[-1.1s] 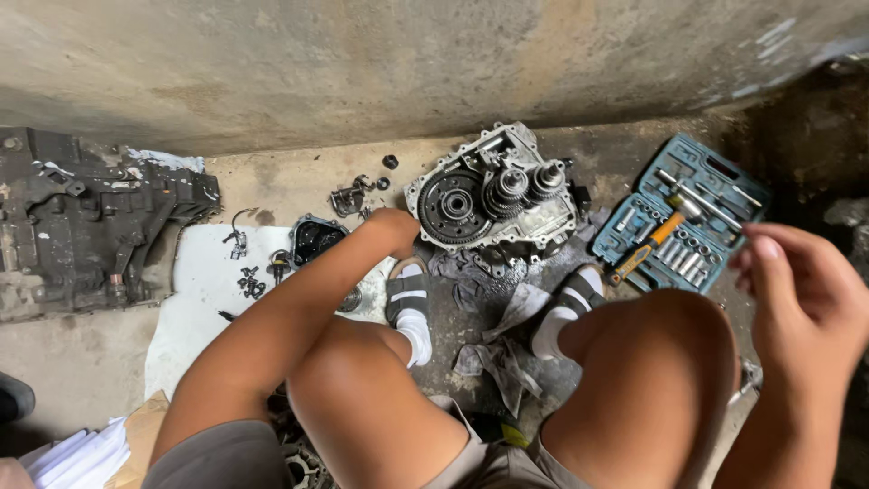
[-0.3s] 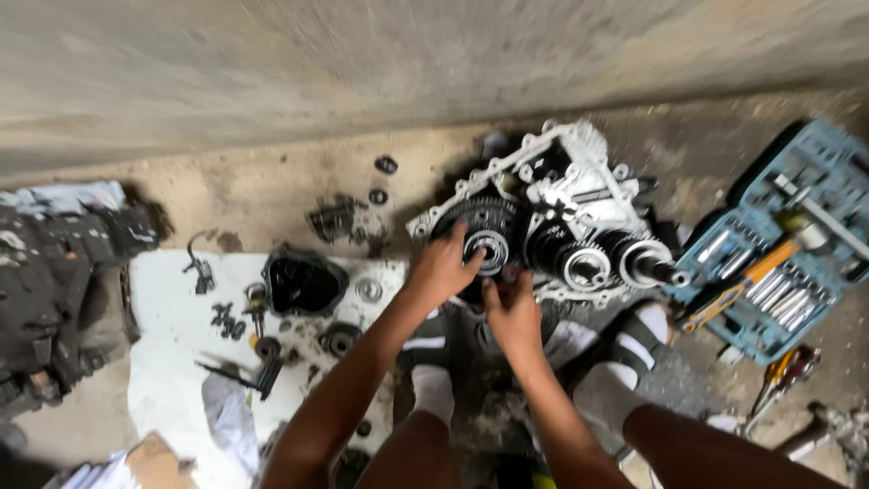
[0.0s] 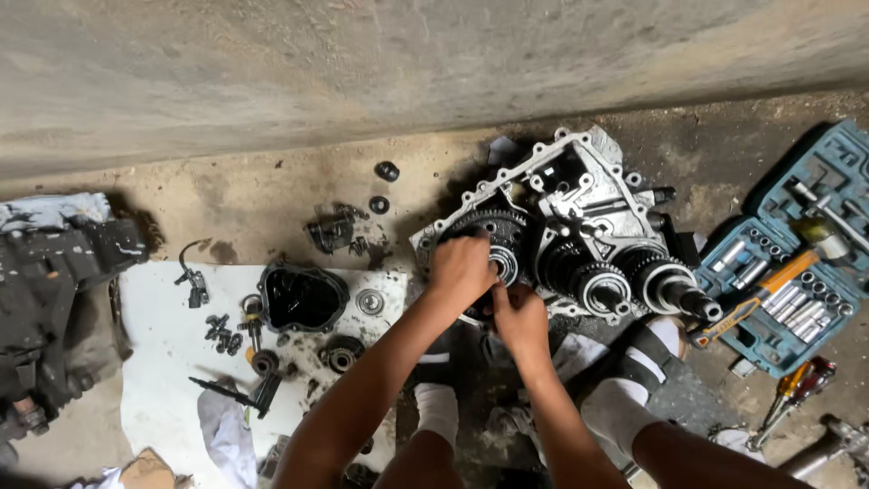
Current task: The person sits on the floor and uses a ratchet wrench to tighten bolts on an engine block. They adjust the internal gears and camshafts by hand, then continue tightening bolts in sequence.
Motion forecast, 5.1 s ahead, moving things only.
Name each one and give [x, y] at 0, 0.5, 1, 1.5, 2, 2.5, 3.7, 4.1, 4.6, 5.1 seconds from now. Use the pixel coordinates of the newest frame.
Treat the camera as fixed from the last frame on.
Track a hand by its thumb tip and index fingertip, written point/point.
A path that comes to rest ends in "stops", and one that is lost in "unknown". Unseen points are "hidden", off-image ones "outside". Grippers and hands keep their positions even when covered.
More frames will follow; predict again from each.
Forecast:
large ring gear with central bearing: [494, 265] [494, 268] [492, 271] [493, 271] [494, 270] [494, 268] [499, 261] [507, 258] [524, 247] [524, 248]
left hand: [491, 263]/[480, 241] [494, 272]/[484, 241] [494, 277]/[482, 245] [495, 272]/[482, 250] [495, 273]/[483, 249] [496, 273]/[484, 247] [428, 262]/[426, 266] [466, 275]/[452, 262] [467, 273]/[460, 262] [468, 271]/[453, 253]
right hand: [498, 280]/[497, 298] [498, 282]/[500, 298] [499, 290]/[501, 305] [498, 288]/[500, 301] [498, 286]/[500, 302] [501, 283]/[501, 298] [460, 322]/[465, 321] [489, 294]/[498, 256] [513, 291]/[505, 235] [502, 294]/[503, 234]

